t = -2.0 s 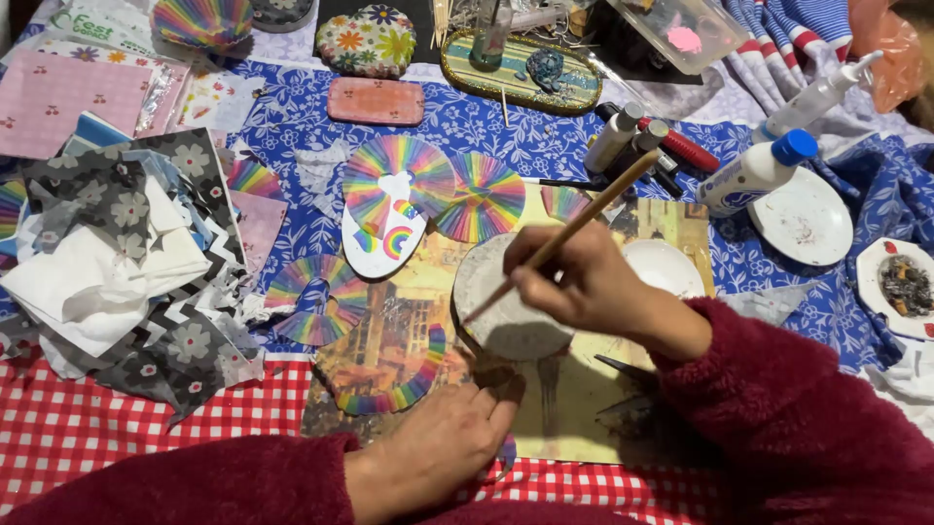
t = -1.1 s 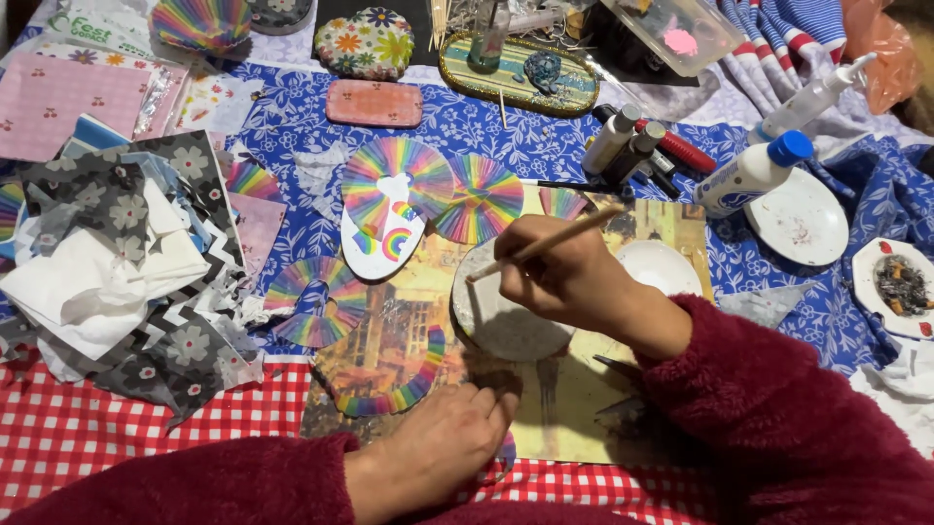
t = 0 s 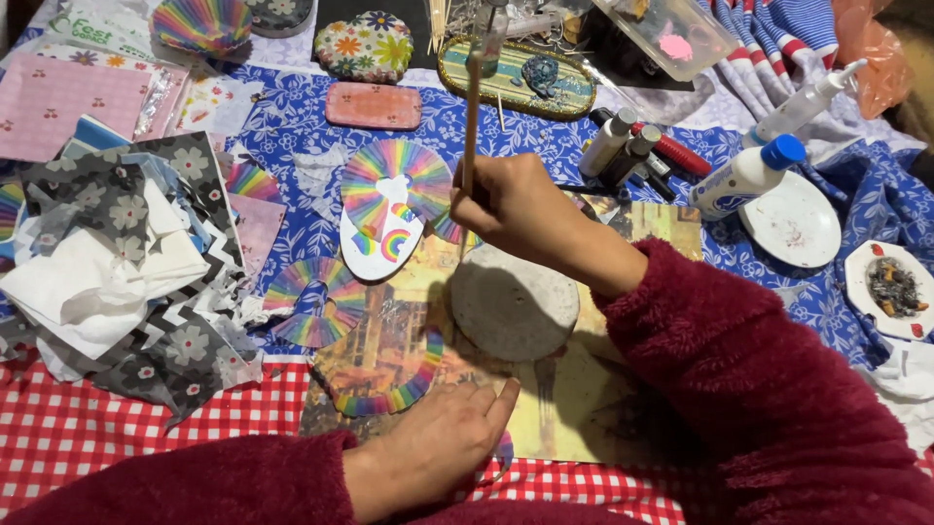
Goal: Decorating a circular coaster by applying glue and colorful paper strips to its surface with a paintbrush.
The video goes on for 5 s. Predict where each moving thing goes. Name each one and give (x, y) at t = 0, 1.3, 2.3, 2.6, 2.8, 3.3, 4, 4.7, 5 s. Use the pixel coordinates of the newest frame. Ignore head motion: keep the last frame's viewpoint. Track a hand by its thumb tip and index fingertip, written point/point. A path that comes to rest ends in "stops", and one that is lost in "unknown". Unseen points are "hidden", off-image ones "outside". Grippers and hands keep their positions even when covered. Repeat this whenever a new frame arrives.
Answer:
wooden paintbrush: (470, 153) (545, 207) (544, 311) (532, 325) (498, 330) (472, 334) (505, 349) (520, 364) (531, 357)
left hand: (472, 447)/(509, 378) (473, 438)/(501, 393) (474, 444)/(474, 433) (476, 450)/(479, 425) (492, 440)/(506, 395) (487, 439)/(511, 390) (492, 432)/(505, 406) (492, 438)/(495, 415) (478, 444)/(490, 428)
right hand: (454, 202)/(462, 199) (490, 225)/(496, 239) (495, 321)/(497, 316) (492, 338)/(482, 323) (474, 367)/(481, 339) (473, 368)/(486, 338) (496, 379)/(493, 352) (506, 384)/(501, 356) (505, 378)/(509, 348)

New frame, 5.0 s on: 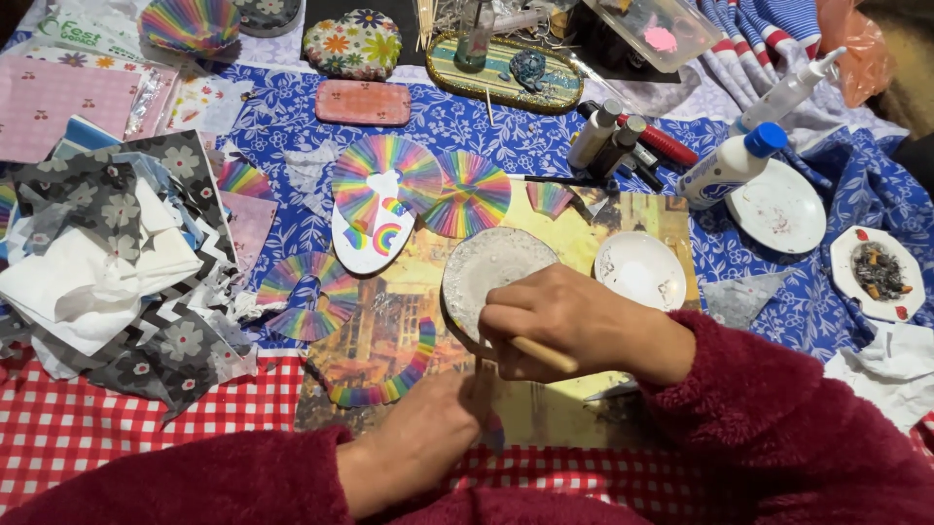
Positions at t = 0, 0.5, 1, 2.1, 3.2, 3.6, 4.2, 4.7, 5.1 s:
wooden paintbrush: (528, 347) (559, 333) (573, 315) (563, 314) (568, 317) (566, 345) (553, 288) (564, 308) (568, 324)
left hand: (476, 436)/(487, 420) (456, 404)/(470, 341) (457, 398)/(472, 342) (463, 432)/(470, 417) (466, 430)/(470, 418) (465, 433)/(467, 420) (456, 423)/(476, 368) (457, 421)/(478, 364) (459, 423)/(467, 400)
right hand: (503, 369)/(506, 339) (522, 341)/(527, 335) (535, 327)/(530, 326) (528, 326)/(526, 323) (527, 324)/(525, 322) (525, 351)/(523, 346) (524, 315)/(523, 316) (530, 323)/(527, 321) (528, 328)/(531, 334)

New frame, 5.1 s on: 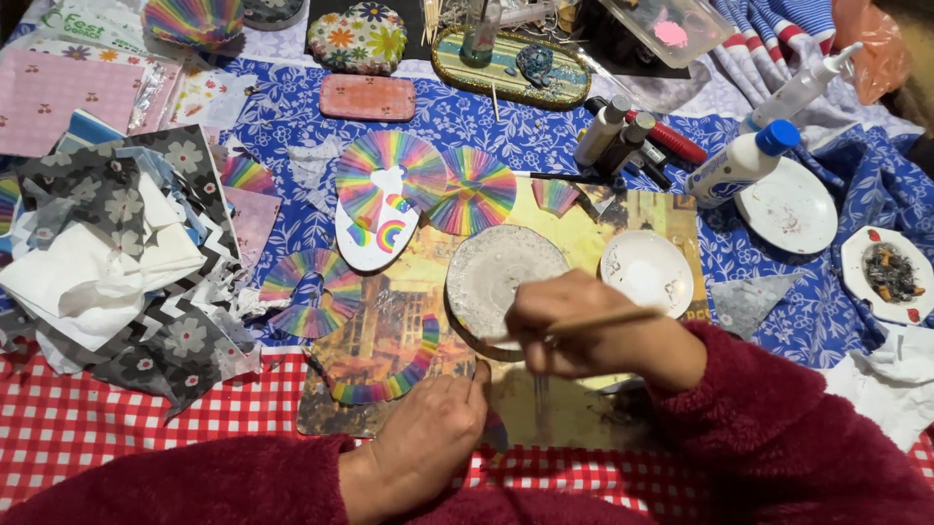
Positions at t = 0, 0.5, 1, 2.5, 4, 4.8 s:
wooden paintbrush: (572, 325) (571, 284) (782, 226) (769, 301) (595, 328) (601, 427)
short rainbow paper strip: (495, 433) (494, 433) (504, 440) (505, 437) (520, 462) (517, 461)
left hand: (463, 423)/(471, 400) (465, 425)/(472, 409) (487, 428)/(503, 378) (481, 431)/(503, 377) (512, 450)/(507, 435) (503, 451)/(497, 444)
right hand: (532, 329)/(535, 334) (523, 300)/(523, 297) (719, 220)/(714, 232) (768, 282)/(756, 291) (535, 335)/(540, 334) (549, 398)/(538, 371)

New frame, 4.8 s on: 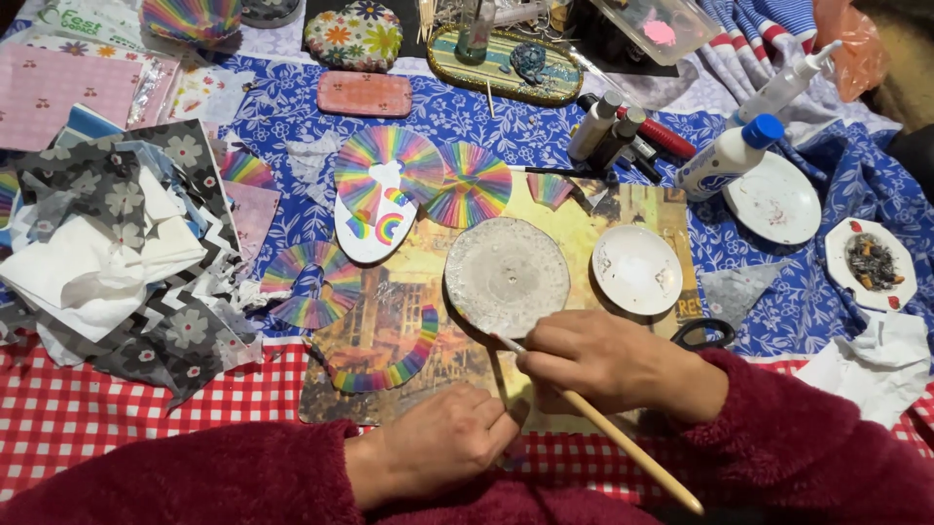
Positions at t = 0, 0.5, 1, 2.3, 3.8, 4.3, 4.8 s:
wooden paintbrush: (595, 419) (586, 426) (574, 399) (398, 189) (559, 193) (554, 185) (552, 176)
left hand: (499, 444)/(492, 437) (502, 440)/(495, 430) (500, 443)/(492, 437) (496, 439)/(518, 407) stops
right hand: (544, 391)/(534, 364) (539, 404)/(530, 372) (519, 369)/(510, 342) (416, 256)/(439, 247) (498, 213)/(502, 220) (505, 206)/(515, 210) (506, 205)/(511, 213)

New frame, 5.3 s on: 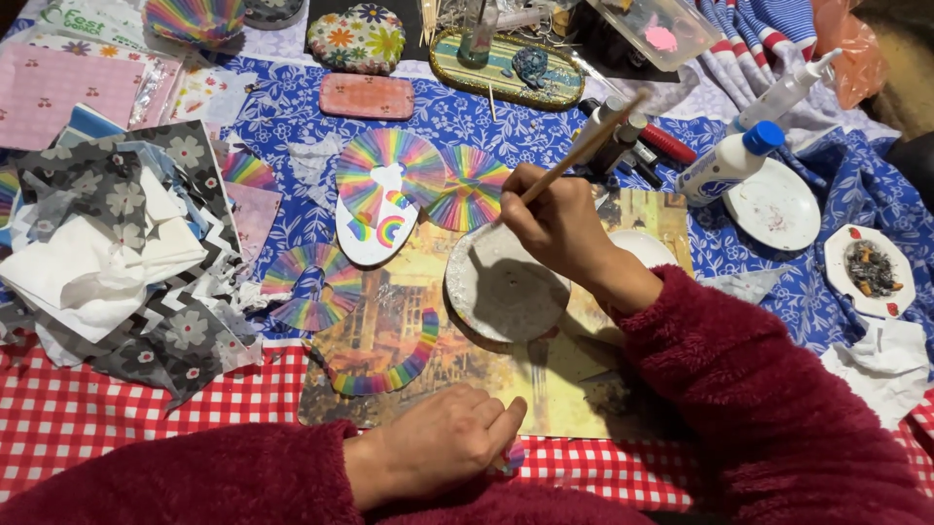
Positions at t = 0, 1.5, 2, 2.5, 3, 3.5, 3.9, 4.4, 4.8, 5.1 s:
wooden paintbrush: (559, 169) (565, 173) (541, 206) (557, 186) (592, 241) (568, 275) (554, 273) (532, 267) (536, 262) (520, 279)
short rainbow paper strip: (512, 459) (511, 455) (511, 457) (511, 457) (519, 380) (486, 280) (480, 265) (491, 280) (488, 286) (479, 292)
left hand: (505, 443)/(516, 408) (501, 435)/(515, 403) (501, 438)/(517, 401) (499, 436)/(516, 401) (491, 357)/(495, 334) (455, 296)/(454, 277) (452, 286)/(447, 270) (440, 268)/(429, 255) (461, 302)/(455, 297) (472, 323)/(463, 318)
right hand: (505, 196)/(509, 204) (502, 191)/(502, 198) (489, 223)/(496, 224) (502, 207)/(510, 215) (562, 220)/(552, 201) (519, 268)/(550, 259) (505, 273)/(534, 258) (503, 291)/(526, 263) (500, 292)/(522, 259) (488, 307)/(506, 275)

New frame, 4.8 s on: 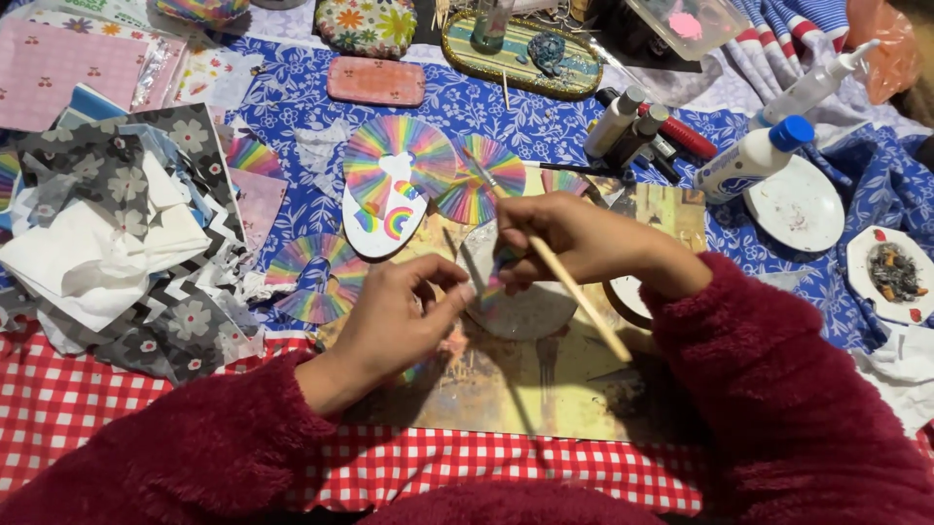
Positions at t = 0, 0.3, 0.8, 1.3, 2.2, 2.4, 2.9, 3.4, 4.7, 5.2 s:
wooden paintbrush: (544, 252) (528, 270) (512, 221) (502, 212) (502, 201) (510, 202) (520, 282) (511, 288) (510, 281) (506, 276)
short rainbow paper strip: (495, 277) (485, 282) (469, 276) (461, 276) stops
left hand: (467, 292)/(462, 287) (478, 314)/(470, 308) (461, 287)/(450, 296) stops
right hand: (508, 283)/(530, 250) (495, 298)/(513, 266) (489, 240)/(510, 215) (472, 234)/(504, 215) (469, 236)/(502, 209) (477, 220)/(509, 197) (493, 286)/(483, 247) (486, 288)/(469, 247) (486, 276)/(467, 246) (484, 285)/(480, 256)

